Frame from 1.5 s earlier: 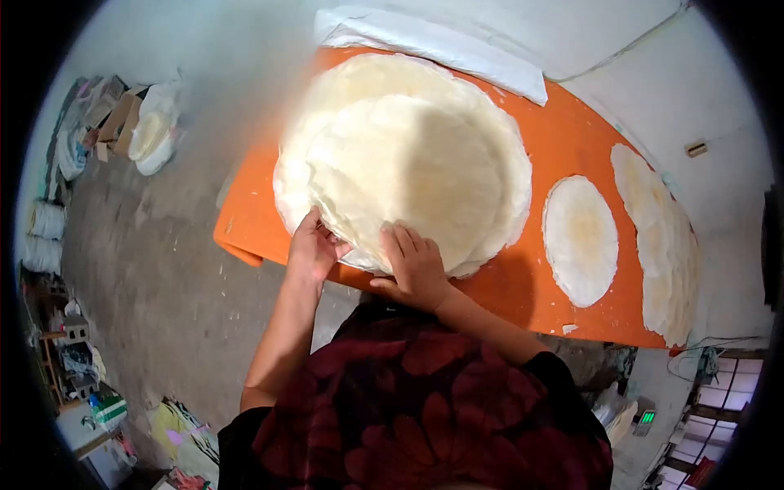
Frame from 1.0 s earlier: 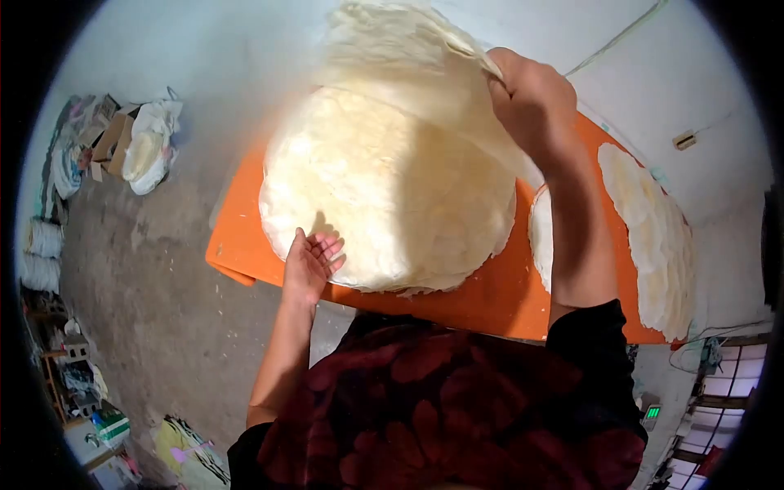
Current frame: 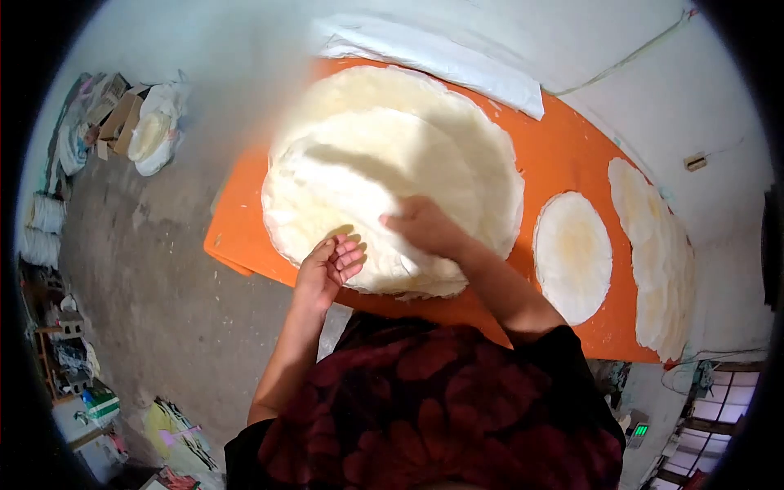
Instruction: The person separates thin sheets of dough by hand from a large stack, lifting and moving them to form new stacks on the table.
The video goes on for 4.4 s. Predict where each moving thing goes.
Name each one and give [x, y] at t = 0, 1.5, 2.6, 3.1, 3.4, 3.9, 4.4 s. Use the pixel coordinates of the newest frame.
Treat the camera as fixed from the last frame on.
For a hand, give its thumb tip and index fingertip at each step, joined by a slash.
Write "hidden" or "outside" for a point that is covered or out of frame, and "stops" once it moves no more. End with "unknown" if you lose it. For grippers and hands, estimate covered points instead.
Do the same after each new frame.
bunch of thin round dough sheets: [377, 184] [377, 186] [415, 118] [448, 177] [451, 183] [452, 163] [477, 138]
left hand: [328, 238]/[344, 236] [334, 255]/[335, 247] [347, 219]/[351, 219] [387, 231]/[386, 234] [393, 227]/[393, 231] [344, 191]/[353, 201] [333, 175]/[339, 180]
right hand: [381, 221]/[392, 225] [362, 263]/[365, 225] [441, 141]/[446, 128] [448, 228]/[447, 224] [446, 242]/[444, 236] [462, 222]/[459, 216] [535, 162]/[537, 165]

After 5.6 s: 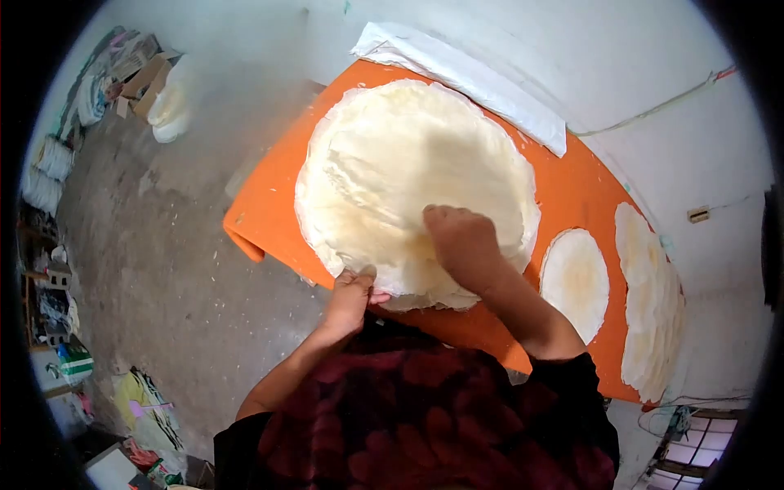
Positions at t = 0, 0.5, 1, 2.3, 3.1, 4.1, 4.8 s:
bunch of thin round dough sheets: [416, 190] [401, 205] [401, 197] [441, 199] [438, 196] [467, 160] [443, 197]
left hand: [372, 273]/[376, 269] [384, 271]/[383, 263] [398, 281]/[396, 261] [369, 202]/[386, 204] [367, 210]/[385, 209] [380, 210]/[372, 211] [386, 208]/[383, 208]
right hand: [439, 231]/[438, 226] [389, 261]/[394, 253] [368, 229]/[377, 220] [419, 248]/[424, 232] [411, 225]/[410, 217] [499, 156]/[490, 142] [403, 251]/[406, 239]

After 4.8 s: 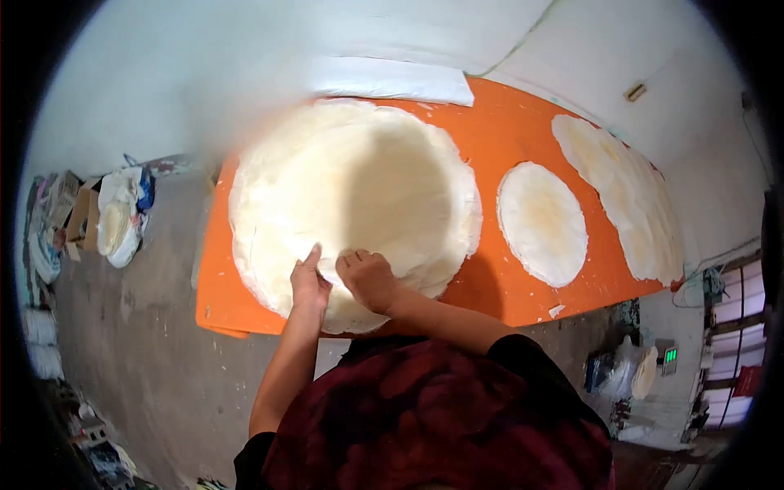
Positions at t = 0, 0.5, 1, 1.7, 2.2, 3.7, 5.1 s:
bunch of thin round dough sheets: [361, 208] [356, 207] [350, 211] [347, 226] [353, 214] [356, 217] [344, 220]
single thin round dough sheet: hidden hidden [472, 181] [370, 147] [354, 212] [356, 215] [343, 217]
left hand: [315, 244]/[316, 244] [293, 250]/[290, 247] [287, 250]/[289, 249] [279, 244]/[291, 250] [279, 251]/[291, 243] [280, 269]/[293, 256] [289, 256]/[288, 256]
right hand: [348, 276]/[346, 264] [446, 201]/[452, 200] [536, 140]/[535, 145] [477, 57]/[471, 55] [433, 207]/[442, 201] [401, 176]/[405, 158] [362, 157]/[365, 140]

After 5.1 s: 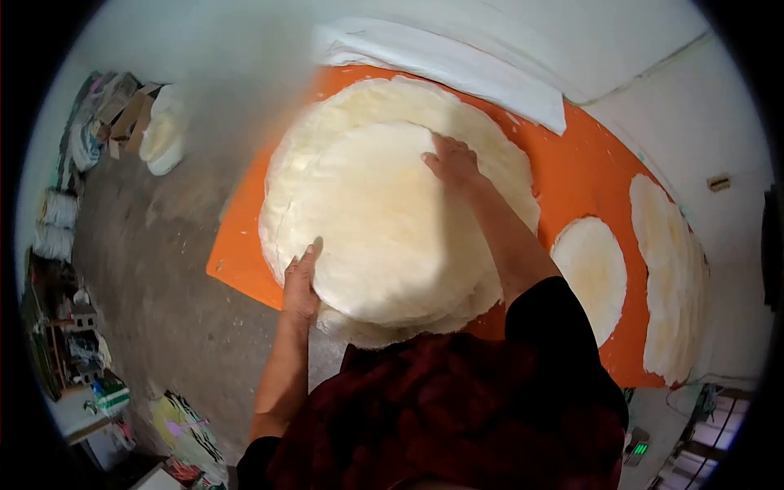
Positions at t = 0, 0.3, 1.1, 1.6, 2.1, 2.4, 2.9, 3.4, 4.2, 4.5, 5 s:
bunch of thin round dough sheets: [386, 223] [399, 225] [390, 231] [392, 237] [436, 254] [594, 283] [586, 297] [587, 296] stops
single thin round dough sheet: [386, 220] [401, 225] [394, 234] [394, 239] [446, 262] [606, 295] [592, 299] [590, 297] hidden hidden hidden
bunch of thin round dough sheets: hidden hidden hidden hidden hidden hidden hidden hidden [353, 247] [370, 150] [401, 163]
left hand: [315, 247]/[315, 243] [312, 249]/[325, 240] [306, 252]/[325, 246] [304, 252]/[317, 245] [353, 258]/[360, 246] [561, 272]/[549, 256] [558, 285]/[551, 284] [558, 304]/[546, 301] [328, 338]/[338, 334] [324, 308]/[337, 311] [330, 229]/[339, 226]
right hand: [427, 158]/[437, 139] [491, 154]/[507, 140] [477, 246]/[480, 244] [475, 256]/[473, 256] [528, 259]/[524, 250] [651, 307]/[648, 299] [614, 329]/[609, 325] [610, 327]/[606, 326] [365, 331]/[360, 311] [508, 195]/[494, 166] [404, 229]/[397, 214]

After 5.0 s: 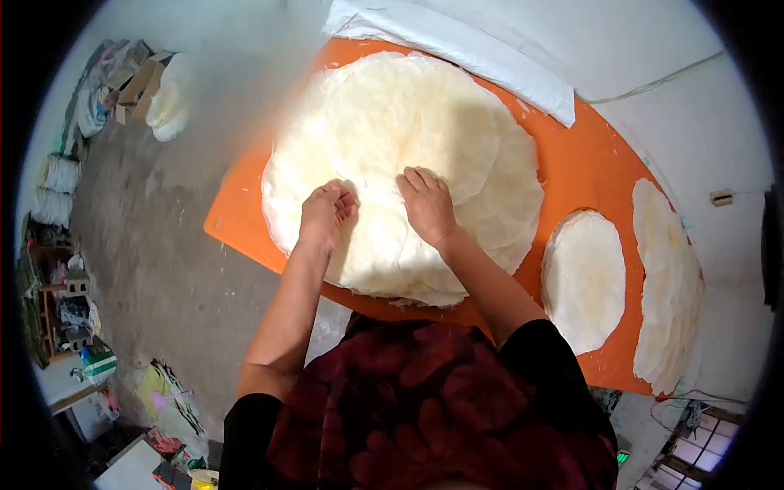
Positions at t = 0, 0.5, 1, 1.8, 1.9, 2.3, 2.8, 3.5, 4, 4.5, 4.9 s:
bunch of thin round dough sheets: [412, 129] [421, 128] [417, 82] [420, 85] [418, 156] [402, 209] [388, 139] [345, 197] [348, 184] [354, 34] [409, 124]
left hand: [334, 188]/[343, 186] [369, 144]/[370, 154] [360, 226]/[368, 228] [337, 228]/[351, 226] [335, 245]/[352, 248] [331, 250]/[354, 249] [286, 263]/[287, 264] [280, 253]/[282, 261] [283, 238]/[295, 236] [317, 236]/[331, 235] [336, 188]/[348, 183]
right hand: [409, 195]/[403, 179] [401, 196]/[408, 169] [427, 144]/[429, 148] [464, 158]/[445, 138] [429, 229]/[419, 211] [404, 290]/[401, 268] [498, 169]/[495, 166] [351, 257]/[345, 252] [341, 254]/[346, 237] [429, 90]/[423, 86] [414, 177]/[411, 178]

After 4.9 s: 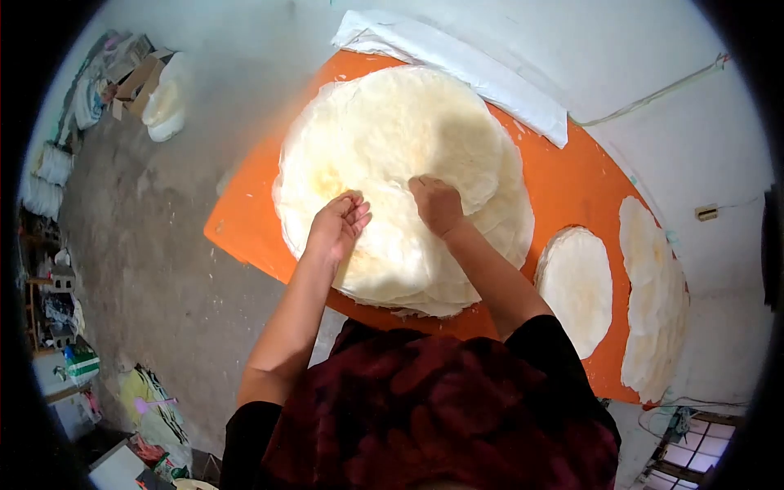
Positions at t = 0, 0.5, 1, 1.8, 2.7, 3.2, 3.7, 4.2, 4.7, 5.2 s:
bunch of thin round dough sheets: [419, 141] [423, 139] [419, 135] [391, 150] [432, 87] [463, 161] [462, 161] [483, 85] [387, 142] [390, 145]
left hand: [347, 199]/[358, 194] [364, 183]/[365, 188] [342, 213]/[347, 215] [318, 223]/[315, 222] [343, 211]/[353, 215] [387, 201]/[397, 206] [402, 198]/[404, 201] [337, 208]/[334, 208] [334, 208]/[334, 207] [334, 199]/[342, 201]
right hand: [421, 192]/[419, 192] [407, 205]/[413, 191] [413, 188]/[414, 182] [385, 208]/[381, 203] [476, 96]/[481, 95] [453, 213]/[448, 208] [443, 218]/[447, 207] [537, 105]/[533, 100] [379, 207]/[378, 194] [391, 209]/[389, 192]

